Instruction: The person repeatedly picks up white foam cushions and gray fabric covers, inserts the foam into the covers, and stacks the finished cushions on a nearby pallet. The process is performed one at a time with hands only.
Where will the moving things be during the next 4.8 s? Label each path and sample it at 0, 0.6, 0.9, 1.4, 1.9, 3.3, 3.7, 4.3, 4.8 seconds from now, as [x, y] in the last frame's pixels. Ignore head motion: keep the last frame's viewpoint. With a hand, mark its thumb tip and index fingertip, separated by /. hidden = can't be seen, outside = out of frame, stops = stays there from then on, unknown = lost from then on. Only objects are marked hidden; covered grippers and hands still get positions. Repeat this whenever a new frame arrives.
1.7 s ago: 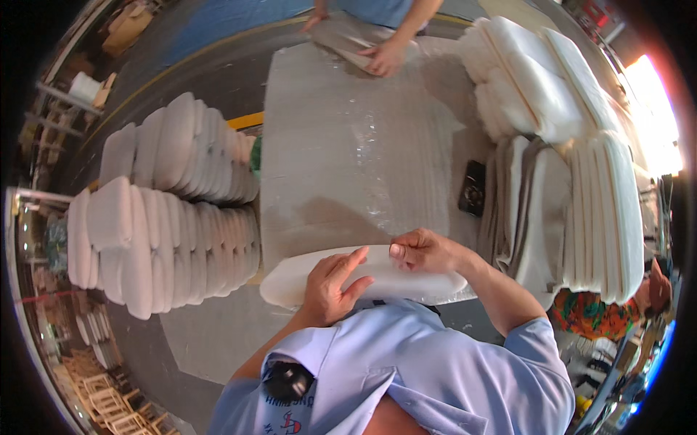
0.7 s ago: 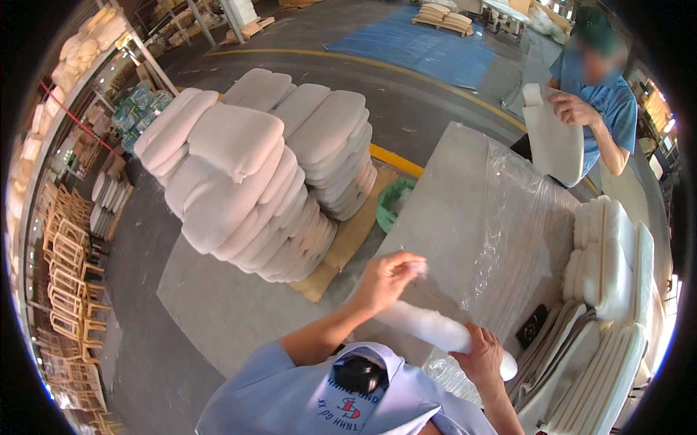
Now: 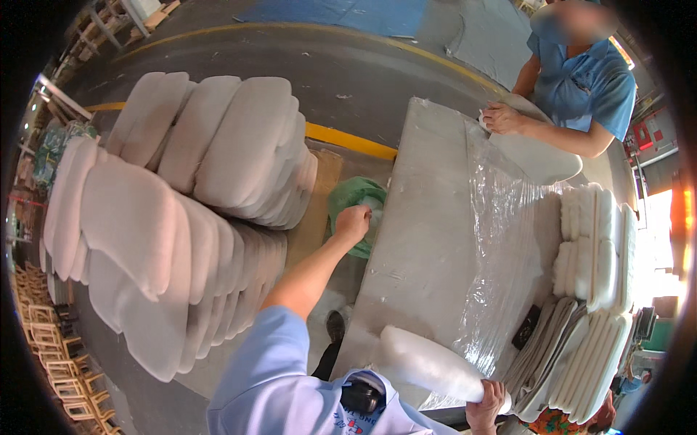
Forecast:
white foam cushion: [441, 368] [437, 371] [444, 375] [452, 377] [442, 368] [427, 394] [433, 394] [393, 386] [393, 386]
gray fabric cushion cover: [558, 364] [558, 364] [558, 364] [558, 364] [559, 360] [526, 414] [531, 407] [520, 388] [520, 383]
left hand: [368, 214]/[367, 213] [351, 241]/[351, 241] [363, 246]/[362, 226] [438, 394]/[469, 365] [429, 388]/[451, 372] [417, 404]/[433, 392] [420, 409]/[439, 388] [474, 365]/[478, 347] [462, 403]/[466, 384]
right hand: [473, 392]/[481, 382] [457, 403]/[466, 391] [451, 396]/[462, 382] [454, 395]/[478, 365] [559, 328]/[563, 331] [562, 409]/[557, 395] [560, 403]/[556, 391] [548, 396]/[550, 373] [546, 395]/[547, 384]

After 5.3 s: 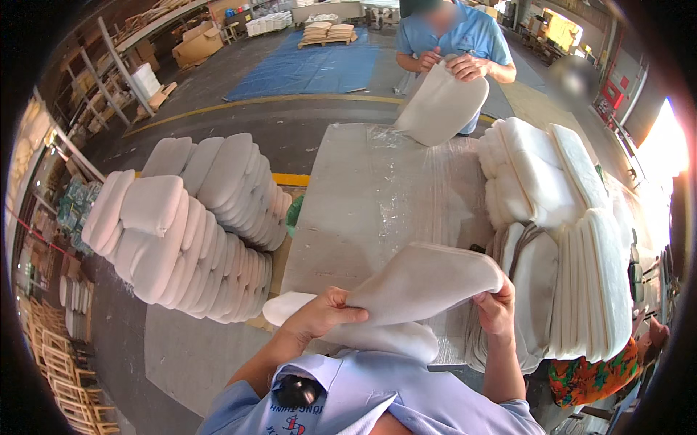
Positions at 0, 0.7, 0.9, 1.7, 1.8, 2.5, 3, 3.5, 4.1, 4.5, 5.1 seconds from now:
white foam cushion: [365, 335] [365, 335] [365, 335] [365, 335] [365, 335] [365, 335] [365, 335] [365, 335] [406, 332] [428, 330] [390, 343]
gray fabric cushion cover: [425, 285] [423, 301] [425, 296] [426, 331] [400, 343] [384, 312] [355, 308] [303, 307] [316, 300] [342, 306] [335, 296]
left hand: [363, 311]/[368, 305] [380, 304]/[408, 292] [390, 302]/[418, 286] [377, 298]/[403, 293] [376, 300]/[402, 299] [341, 287]/[347, 287] [326, 309]/[334, 308] [274, 303]/[278, 305] [293, 304]/[282, 290] [299, 310]/[297, 292] [295, 305]/[296, 288]
right hand: [476, 290]/[479, 272] [471, 292]/[468, 286] [474, 288]/[469, 280] [519, 319]/[513, 310] [455, 259]/[445, 266] [364, 288]/[366, 293] [332, 292]/[332, 296] [290, 297]/[287, 292] [302, 281]/[300, 273] [426, 324]/[416, 301] [399, 332]/[406, 308]

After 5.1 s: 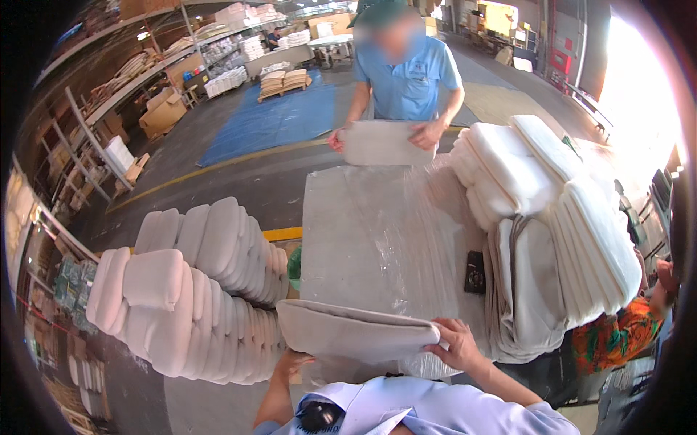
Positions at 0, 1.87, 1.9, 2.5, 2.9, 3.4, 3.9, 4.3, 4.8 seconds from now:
gray fabric cushion cover: [357, 334] [352, 375] [352, 375] [361, 382] [358, 389] [362, 382] [360, 387] [364, 382] [373, 387]
left hand: [319, 352]/[315, 336] [365, 369]/[378, 350] [365, 369]/[378, 350] [376, 373]/[378, 356] [374, 376]/[374, 361] [379, 373]/[371, 359] [379, 375]/[370, 361] [388, 373]/[384, 368] [399, 372]/[395, 369]
right hand: [425, 350]/[426, 327] [412, 389]/[437, 367] [409, 391]/[432, 373] [409, 389]/[397, 388] [382, 402]/[379, 399] [391, 392]/[400, 395] [387, 396]/[394, 397] [392, 391]/[402, 394] [394, 402]/[388, 400]

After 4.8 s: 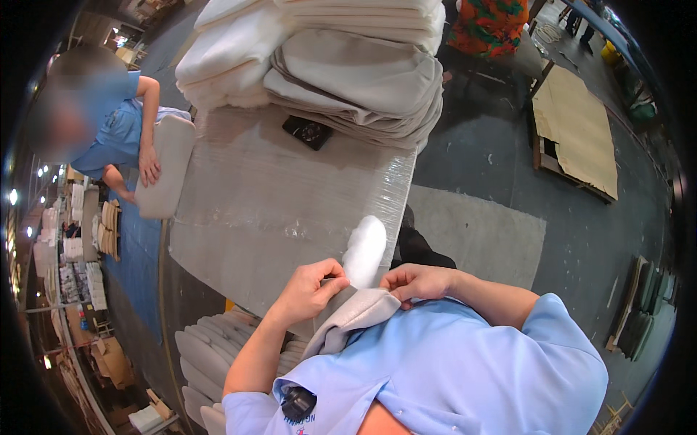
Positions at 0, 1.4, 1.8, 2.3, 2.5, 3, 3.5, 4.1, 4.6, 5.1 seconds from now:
white foam cushion: [365, 251] [371, 247] [371, 247] [371, 247] [371, 247] [371, 247] [371, 247] [371, 247] [368, 238] [367, 223]
gray fabric cushion cover: [351, 315] [337, 328] [334, 324] [336, 326] [339, 324] [340, 325] [335, 323] [336, 322] [343, 312] [357, 280]
left hand: [345, 282]/[341, 283] [368, 307]/[363, 308] [374, 299]/[364, 300] [378, 323]/[370, 300] [377, 321]/[369, 301] [380, 317]/[368, 304] [385, 296]/[366, 300] [382, 290]/[372, 287] [377, 273]/[364, 272] [371, 240]/[369, 232]
right hand: [384, 298]/[381, 301] [380, 306]/[374, 297] [385, 299]/[376, 306] [383, 283]/[374, 296] [391, 297]/[384, 306] [393, 311]/[386, 310] [386, 300]/[394, 294] [384, 304]/[389, 296] [382, 279]/[384, 267] [378, 241]/[381, 242]

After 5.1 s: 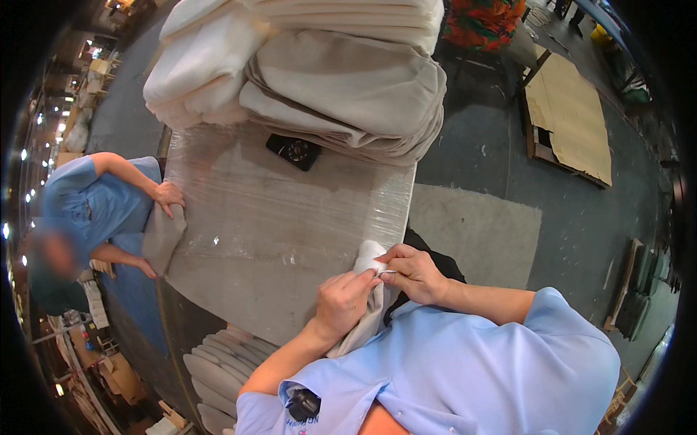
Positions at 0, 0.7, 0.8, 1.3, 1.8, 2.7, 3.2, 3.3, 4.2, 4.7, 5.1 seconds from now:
gray fabric cushion cover: [365, 321] [350, 291] [350, 291] [347, 313] [351, 303] [365, 316] [368, 308] [365, 313] [359, 314] [346, 312] [324, 304]
left hand: [376, 282]/[373, 273] [366, 244]/[369, 245] [368, 246]/[369, 248] [375, 261]/[369, 260] [377, 251]/[371, 255] [350, 294]/[352, 301] [343, 291]/[346, 296] [344, 296]/[344, 300] [300, 355]/[304, 355] [356, 344]/[355, 330] [324, 332]/[328, 309]
right hand: [382, 279]/[385, 277] [374, 240]/[376, 255] [375, 244]/[377, 258] [378, 264]/[385, 274] [378, 256]/[381, 270] [388, 243]/[385, 254] [393, 242]/[392, 246] [386, 226]/[389, 228] [345, 286]/[356, 272] [345, 301]/[342, 287] [338, 295]/[335, 288]

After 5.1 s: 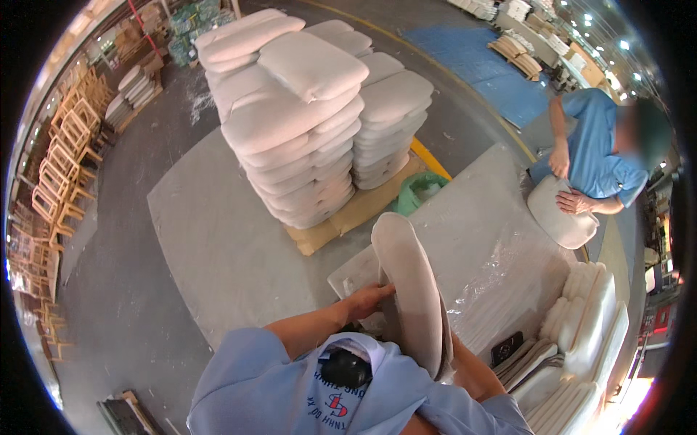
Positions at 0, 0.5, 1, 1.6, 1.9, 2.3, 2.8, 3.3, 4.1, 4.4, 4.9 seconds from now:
gray fabric cushion cover: [412, 294] [395, 257] [391, 296] [406, 322] [410, 333] [412, 337] [367, 324] [352, 308] [376, 302] stops
left hand: [397, 283]/[401, 288] [396, 253]/[395, 256] [413, 271]/[409, 280] [430, 295]/[422, 297] [437, 310]/[430, 314] [447, 314]/[429, 313] [420, 331]/[404, 322] [390, 336]/[383, 322] [388, 337]/[389, 331] [383, 336]/[387, 331] [381, 337]/[385, 331]
right hand: [412, 312]/[412, 305] [392, 285]/[388, 277] [440, 290]/[431, 287] [461, 303]/[443, 292] [468, 306]/[441, 300] [456, 329]/[435, 317] [396, 349]/[400, 336] [370, 358]/[371, 353] [376, 358]/[376, 355] [384, 355]/[388, 343] [384, 342]/[381, 339]

